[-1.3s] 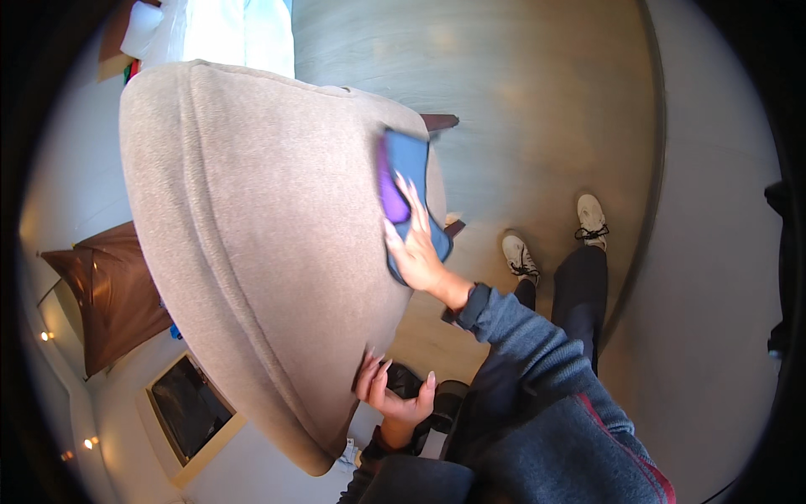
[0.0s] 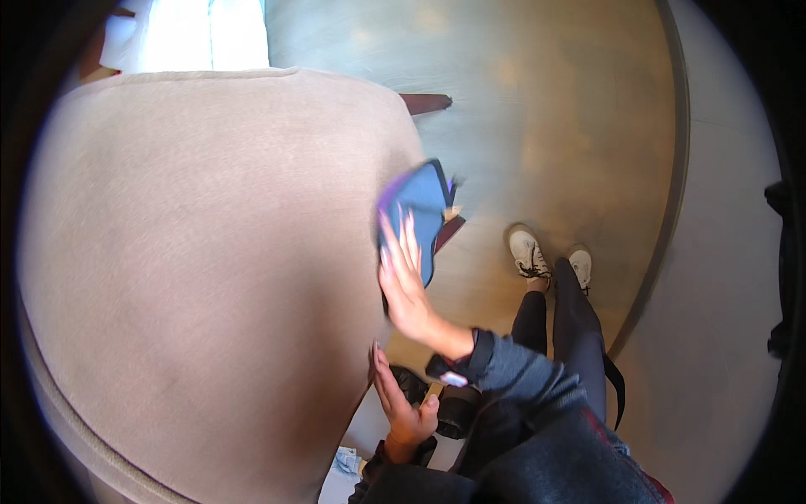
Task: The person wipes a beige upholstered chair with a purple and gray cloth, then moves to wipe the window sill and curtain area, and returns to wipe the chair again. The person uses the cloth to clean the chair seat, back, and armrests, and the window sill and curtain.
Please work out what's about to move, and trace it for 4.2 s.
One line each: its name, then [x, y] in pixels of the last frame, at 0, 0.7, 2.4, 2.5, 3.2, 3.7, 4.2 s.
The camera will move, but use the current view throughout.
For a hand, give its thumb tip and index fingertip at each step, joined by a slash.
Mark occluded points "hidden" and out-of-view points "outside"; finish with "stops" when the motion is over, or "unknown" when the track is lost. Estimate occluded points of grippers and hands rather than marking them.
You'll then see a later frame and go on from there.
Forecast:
purple and gray cloth: [413, 227] [334, 131] [377, 338] [357, 358] [348, 287] [430, 247] [450, 226]
left hand: [433, 392]/[375, 357] [379, 432]/[340, 417] [376, 399]/[360, 371] [375, 398]/[358, 369] [369, 371]/[372, 347] [397, 366]/[395, 340] [405, 365]/[402, 343]
right hand: [381, 259]/[388, 219] [333, 207]/[322, 148] [330, 369]/[337, 315] [321, 396]/[320, 348] [316, 346]/[329, 284] [398, 269]/[417, 220] [430, 241]/[434, 197]

